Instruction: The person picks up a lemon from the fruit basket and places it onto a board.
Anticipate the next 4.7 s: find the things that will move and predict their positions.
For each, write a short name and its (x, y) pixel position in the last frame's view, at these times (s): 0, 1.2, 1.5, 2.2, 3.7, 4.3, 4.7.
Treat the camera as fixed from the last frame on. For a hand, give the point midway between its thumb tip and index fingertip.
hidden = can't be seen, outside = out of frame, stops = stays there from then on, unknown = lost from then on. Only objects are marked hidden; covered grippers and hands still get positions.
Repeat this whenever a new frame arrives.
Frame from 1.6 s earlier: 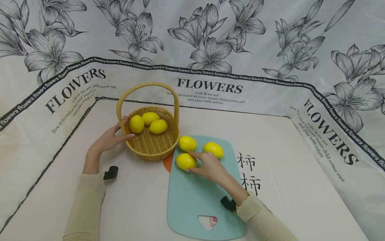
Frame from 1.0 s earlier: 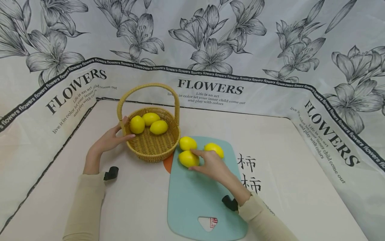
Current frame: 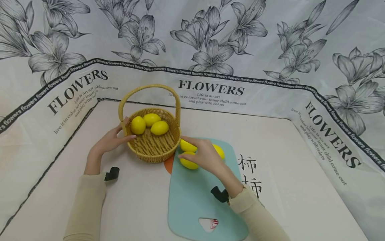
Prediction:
right hand: (186, 147) (164, 131) (163, 127) (159, 122) (163, 123) stops

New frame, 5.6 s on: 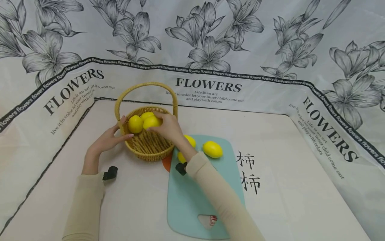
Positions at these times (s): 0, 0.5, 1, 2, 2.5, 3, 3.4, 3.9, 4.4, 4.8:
yellow lemon: (152, 124) (156, 125) (163, 130) (180, 142) (189, 148) (200, 153) (210, 160) (214, 166) (214, 169) (213, 171)
right hand: (157, 119) (160, 121) (167, 126) (184, 139) (194, 146) (205, 150) (216, 158) (219, 164) (218, 166) (217, 168)

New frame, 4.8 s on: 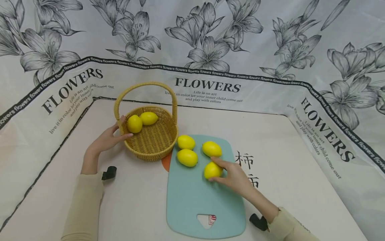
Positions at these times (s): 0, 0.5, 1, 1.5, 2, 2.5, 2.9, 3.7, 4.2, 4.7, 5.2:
right hand: (216, 168) (216, 168) (217, 164) (210, 153) (194, 145) (183, 140) (173, 135) (156, 130) (151, 127) (145, 124) (142, 122)

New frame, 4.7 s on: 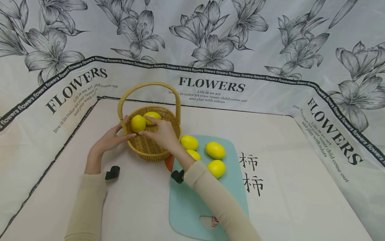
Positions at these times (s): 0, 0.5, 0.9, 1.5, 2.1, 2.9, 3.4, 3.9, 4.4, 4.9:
yellow lemon: (138, 124) (138, 124) (138, 124) (138, 123) (137, 128) (138, 127) (140, 126) (143, 125) (146, 124) (150, 127)
right hand: (149, 124) (146, 122) (142, 120) (144, 117) (142, 124) (143, 123) (145, 121) (147, 120) (149, 119) (154, 122)

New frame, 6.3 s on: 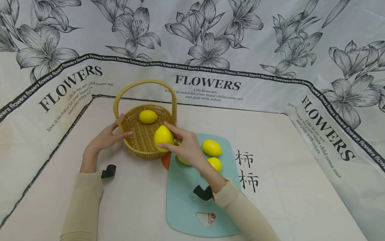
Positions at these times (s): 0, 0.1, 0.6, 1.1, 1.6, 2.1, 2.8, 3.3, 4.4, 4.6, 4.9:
yellow lemon: (164, 138) (165, 139) (171, 147) (177, 155) (184, 165) (188, 174) (187, 182) stops
right hand: (168, 133) (169, 135) (175, 142) (182, 152) (190, 161) (191, 170) (189, 177) (190, 176) (192, 176) (192, 175) (192, 172)

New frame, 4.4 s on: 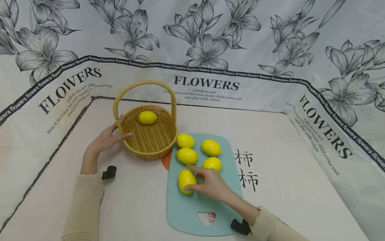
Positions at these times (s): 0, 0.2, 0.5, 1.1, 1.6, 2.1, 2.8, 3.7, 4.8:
right hand: (192, 176) (192, 175) (192, 171) (188, 154) (182, 145) (174, 137) (161, 126) (145, 118) (147, 110)

